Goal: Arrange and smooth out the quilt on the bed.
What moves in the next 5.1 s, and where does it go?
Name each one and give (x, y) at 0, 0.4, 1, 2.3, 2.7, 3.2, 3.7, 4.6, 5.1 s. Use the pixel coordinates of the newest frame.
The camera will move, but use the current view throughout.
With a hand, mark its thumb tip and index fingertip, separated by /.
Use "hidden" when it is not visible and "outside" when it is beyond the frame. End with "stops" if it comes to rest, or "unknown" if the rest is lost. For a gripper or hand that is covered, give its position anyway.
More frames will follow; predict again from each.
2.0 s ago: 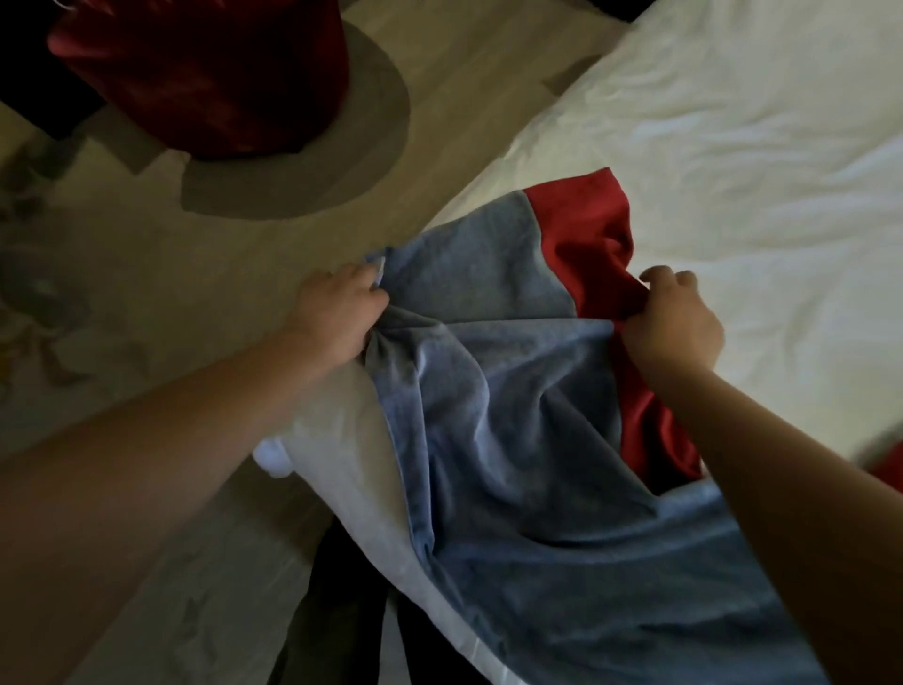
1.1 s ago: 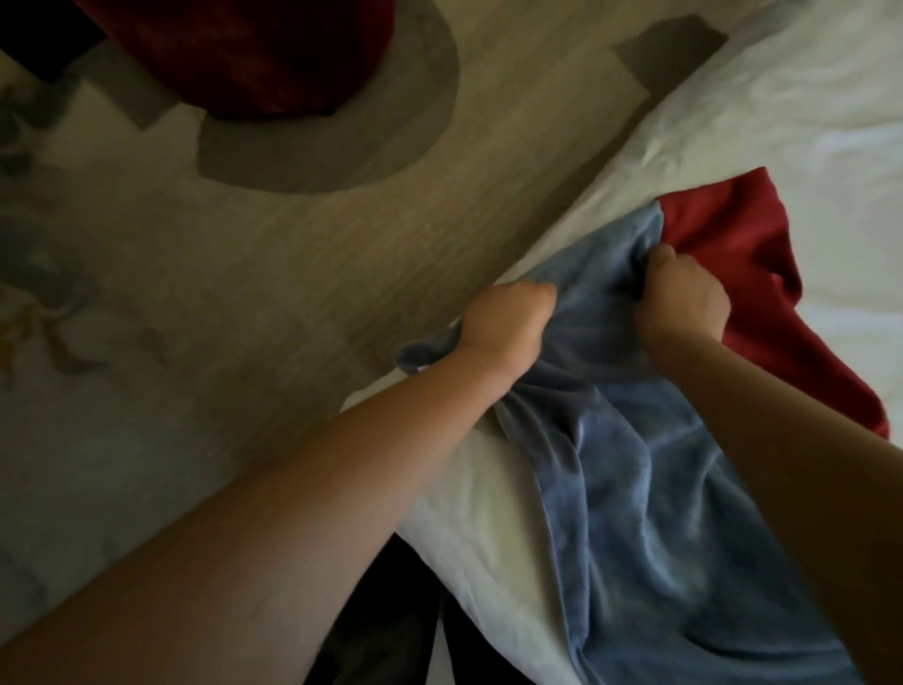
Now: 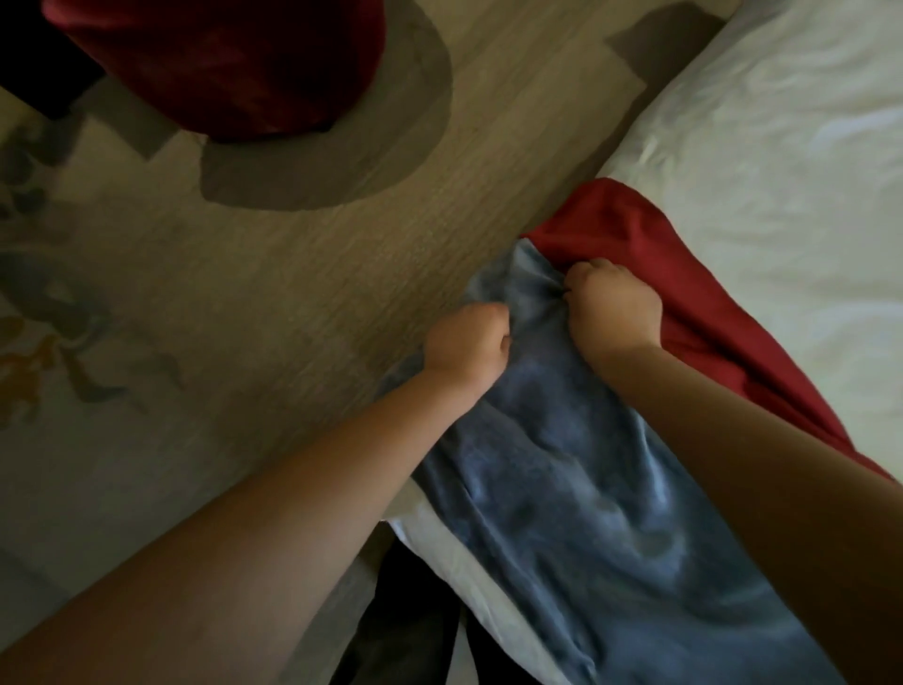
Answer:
blue-gray quilt runner with red border: (621, 494) (647, 522) (747, 570) (818, 557) (867, 582) outside outside outside outside
left hand: (504, 322)/(499, 337) (537, 293)/(534, 293) (749, 331)/(777, 332) (863, 275)/(849, 269) outside/(899, 335) (881, 623)/(852, 561) outside outside outside
right hand: (578, 281)/(578, 278) (613, 292)/(606, 280) (822, 435)/(816, 442) outside outside outside outside outside outside

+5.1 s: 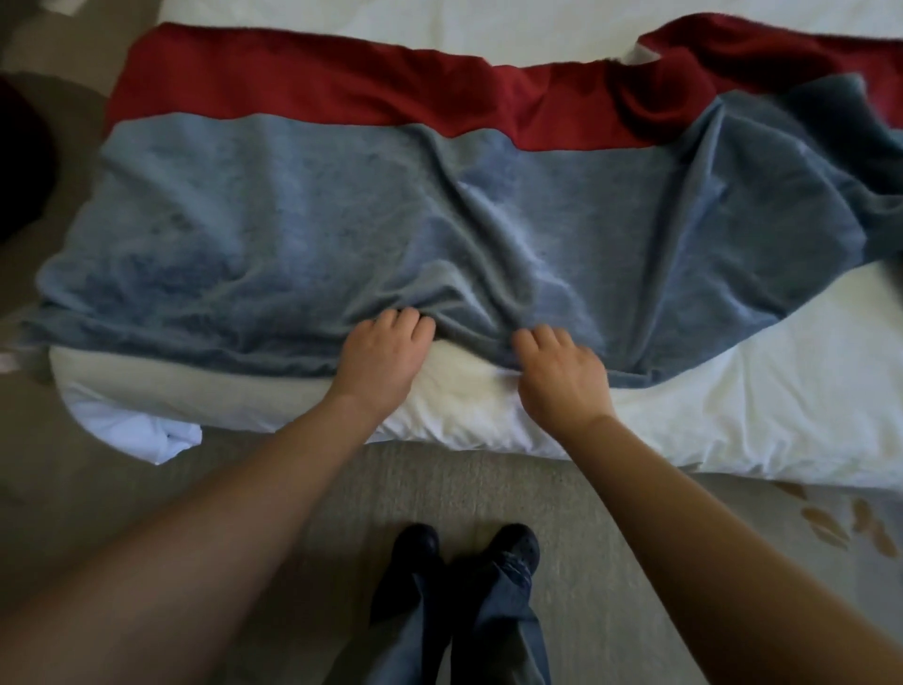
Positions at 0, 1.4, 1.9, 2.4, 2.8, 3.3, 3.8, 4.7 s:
blue-gray quilt runner with red border: (536, 212) (693, 208) (737, 184) (697, 178) (757, 186) (774, 224) (803, 226) (887, 210)
left hand: (400, 355)/(411, 342) (729, 343)/(707, 324) (808, 297)/(794, 270) (732, 274)/(733, 273) (768, 325)/(779, 322) (847, 383)/(828, 395) (902, 381)/outside (870, 303)/(855, 294)
right hand: (544, 383)/(529, 361) (799, 356)/(779, 323) (812, 301)/(799, 271) (761, 258)/(763, 256) (786, 310)/(791, 302) (849, 387)/(852, 372) outside outside

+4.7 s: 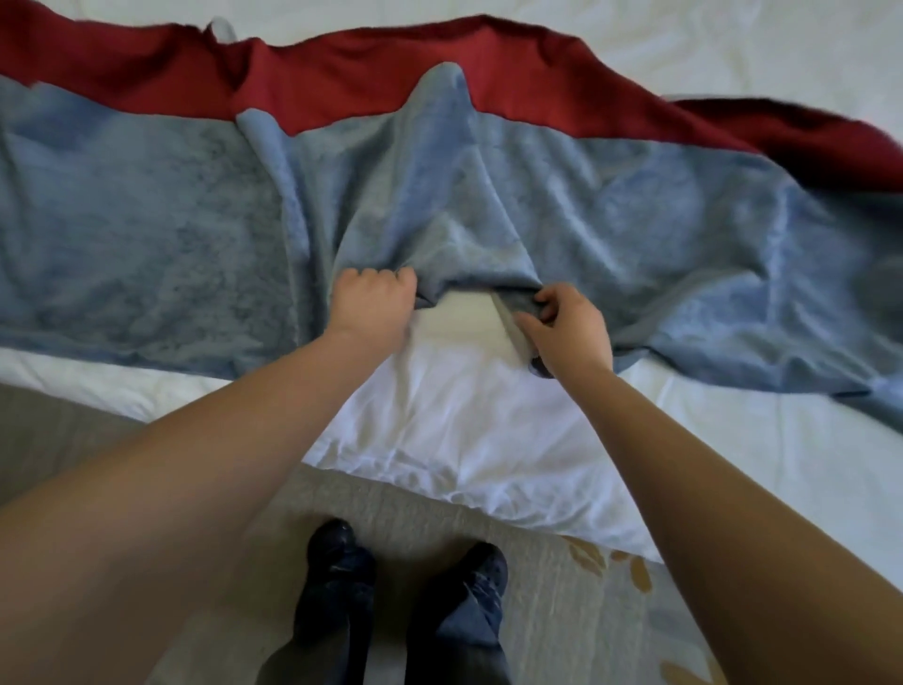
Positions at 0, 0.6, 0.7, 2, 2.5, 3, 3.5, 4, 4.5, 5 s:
blue-gray quilt runner with red border: (395, 191) (440, 217) (440, 224) (500, 273) (601, 264) (610, 300) (629, 337) (708, 348) (786, 343) (819, 349)
left hand: (398, 290)/(396, 280) (374, 364)/(359, 365) (371, 359)/(354, 368) (583, 445)/(610, 429) (595, 380)/(611, 372) (575, 451)/(597, 437) (646, 532)/(647, 505) (824, 527)/(852, 516) (864, 419)/(891, 404) outside
right hand: (518, 312)/(539, 299) (549, 379)/(533, 375) (540, 383)/(524, 388) (709, 411)/(700, 373) (735, 369)/(717, 351) (802, 492)/(791, 482) (821, 555)/(805, 535) outside outside outside

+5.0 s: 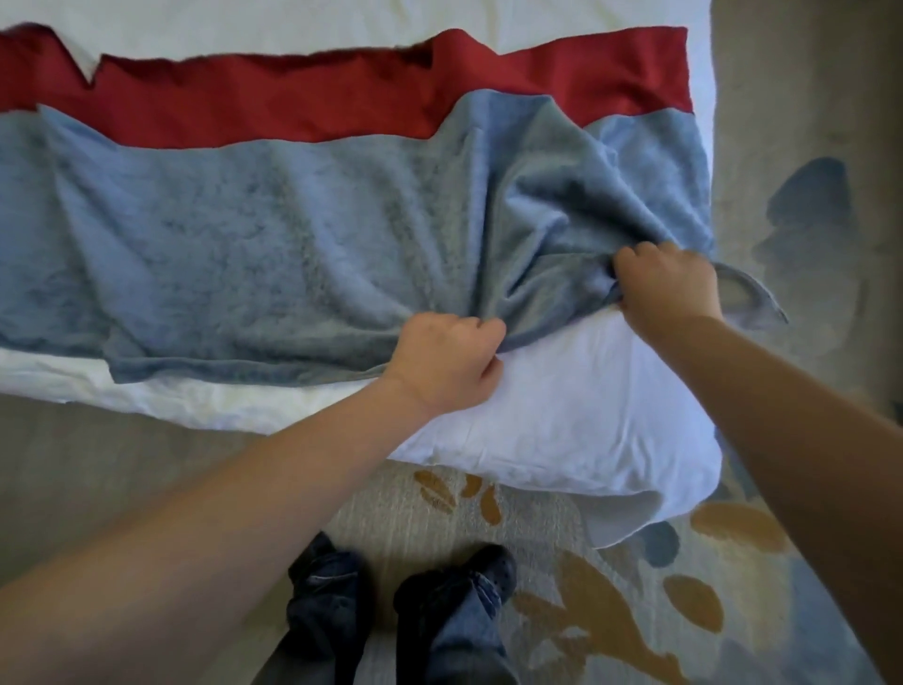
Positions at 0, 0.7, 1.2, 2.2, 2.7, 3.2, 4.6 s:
blue-gray quilt runner with red border: (339, 205) (403, 239) (410, 250) (382, 219) (453, 235) (522, 227) (495, 210)
left hand: (485, 345)/(475, 350) (546, 397)/(559, 402) (639, 406)/(610, 381) (490, 68)/(474, 58) (504, 113)/(513, 95) (612, 80)/(640, 81) (555, 57)/(542, 54)
right hand: (642, 284)/(634, 273) (721, 418)/(707, 409) (725, 441)/(708, 415) (611, 73)/(603, 79) (620, 97)/(597, 90) (752, 99)/(732, 96) (649, 63)/(641, 52)

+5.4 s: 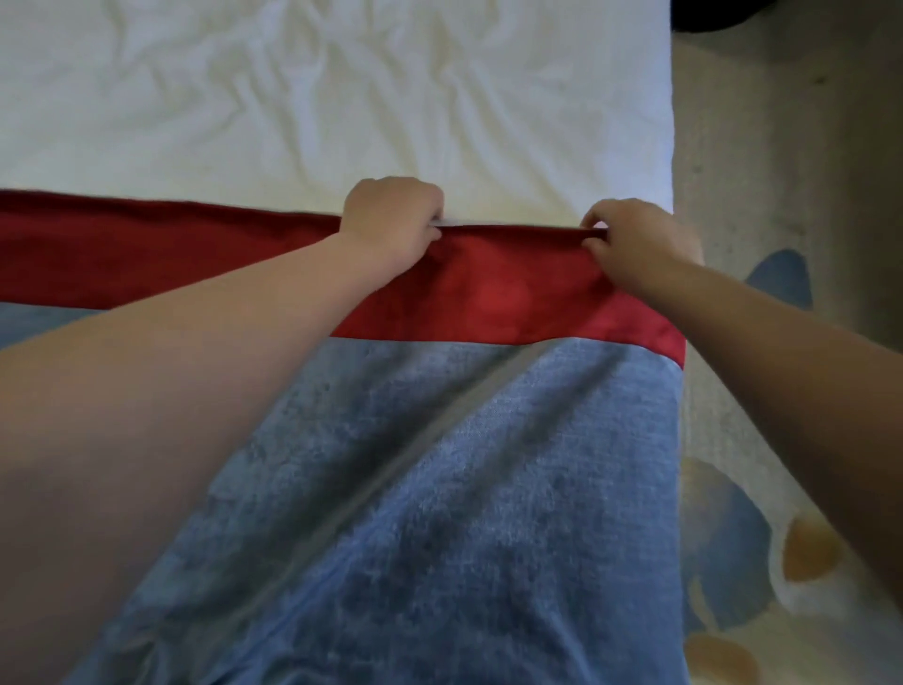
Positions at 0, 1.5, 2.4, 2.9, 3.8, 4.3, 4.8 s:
blue-gray quilt runner with red border: (381, 431) (299, 504) (254, 557) (250, 574) (14, 597) outside (246, 503)
left hand: (436, 222)/(428, 213) (551, 684)/(523, 649) outside outside outside outside (259, 391)/(277, 379)
right hand: (591, 233)/(584, 225) (582, 637)/(595, 619) outside outside outside outside (477, 398)/(481, 384)

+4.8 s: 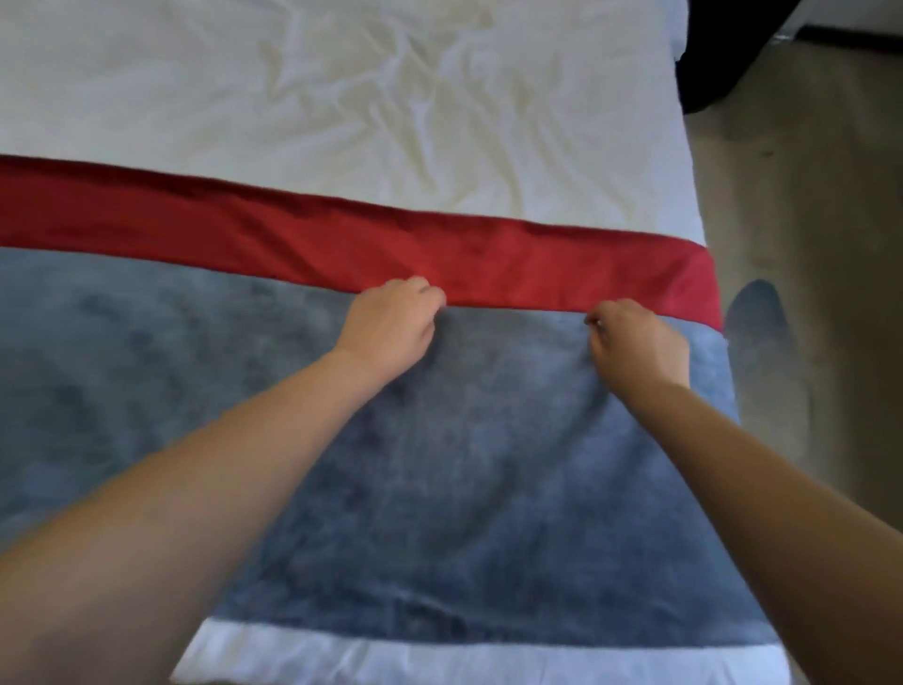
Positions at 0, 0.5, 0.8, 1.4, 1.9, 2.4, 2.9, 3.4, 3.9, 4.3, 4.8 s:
blue-gray quilt runner with red border: (402, 417) (481, 362) (477, 353) (498, 337) (425, 318) (327, 325) (256, 322) (167, 311) (146, 311) (153, 316) (42, 307)
left hand: (426, 316)/(435, 311) (487, 213)/(483, 219) (487, 204)/(483, 209) (524, 214)/(510, 219) (370, 202)/(357, 205) (327, 176)/(324, 186) (240, 170)/(242, 177) (149, 170)/(146, 169) (82, 161)/(80, 155) (61, 151)/(56, 148) outside
right hand: (599, 321)/(594, 318) (596, 227)/(592, 229) (591, 220)/(593, 224) (663, 233)/(661, 236) (488, 217)/(489, 213) (433, 195)/(438, 202) (345, 178)/(351, 187) (246, 170)/(253, 176) (228, 167)/(239, 169) (235, 169)/(245, 171) (86, 153)/(106, 155)

